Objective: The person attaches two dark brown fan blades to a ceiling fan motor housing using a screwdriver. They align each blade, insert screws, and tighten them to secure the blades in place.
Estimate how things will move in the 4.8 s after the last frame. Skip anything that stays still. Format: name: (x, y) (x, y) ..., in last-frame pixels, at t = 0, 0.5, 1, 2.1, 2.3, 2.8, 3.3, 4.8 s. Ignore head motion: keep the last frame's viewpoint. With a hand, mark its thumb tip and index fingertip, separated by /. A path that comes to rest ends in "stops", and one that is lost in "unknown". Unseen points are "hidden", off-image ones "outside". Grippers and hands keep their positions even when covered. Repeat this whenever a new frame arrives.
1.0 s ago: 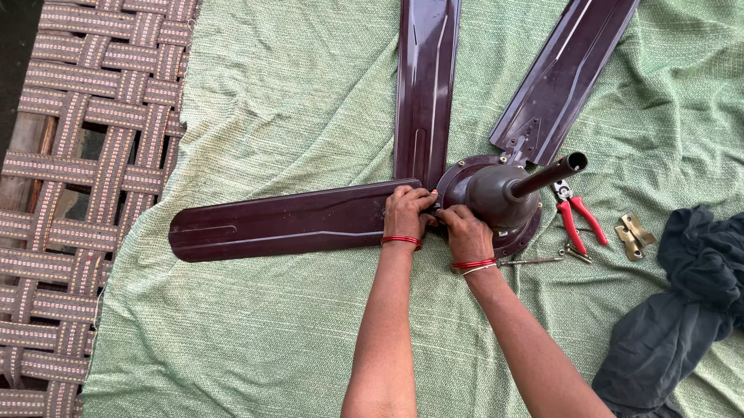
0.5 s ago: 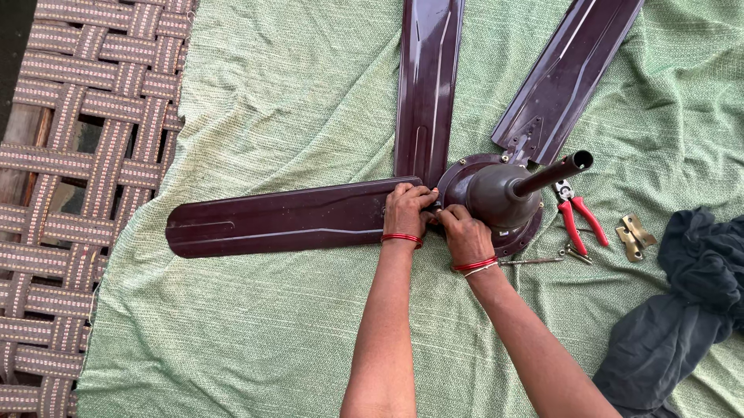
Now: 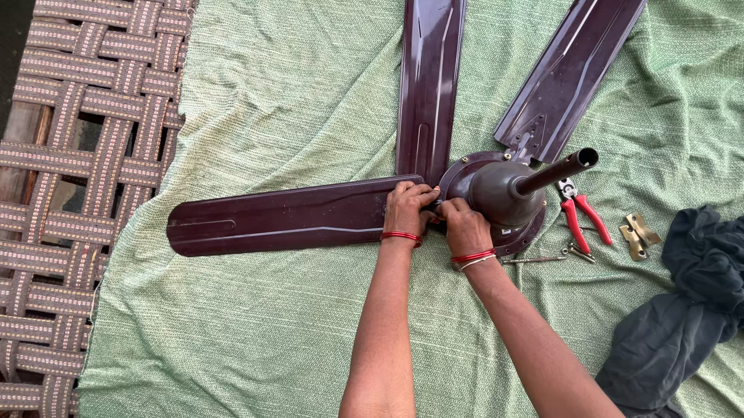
right hand: (448, 214)/(444, 210) (449, 215)/(444, 211) (448, 215)/(445, 212) (445, 221)/(451, 217) (445, 221)/(452, 217) (444, 216)/(450, 213) (446, 214)/(449, 210) (503, 273)/(512, 260)

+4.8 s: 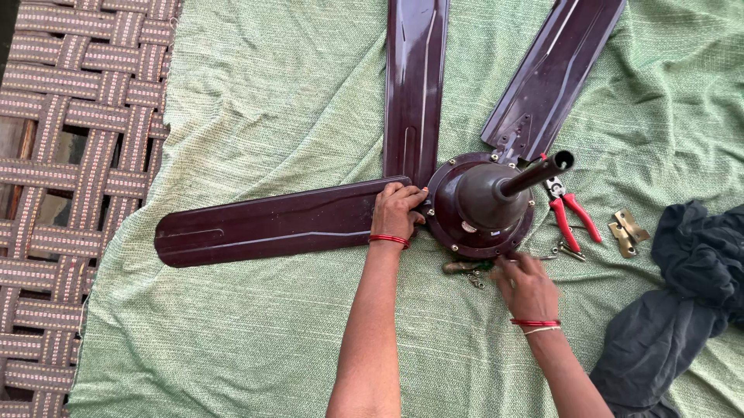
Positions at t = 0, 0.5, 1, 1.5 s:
green-handled screwdriver: (495, 264) (497, 276) (498, 248) (476, 228)
right hand: (494, 272)/(502, 259) (496, 287)/(493, 268) (482, 252)/(492, 236) (463, 234)/(472, 218)

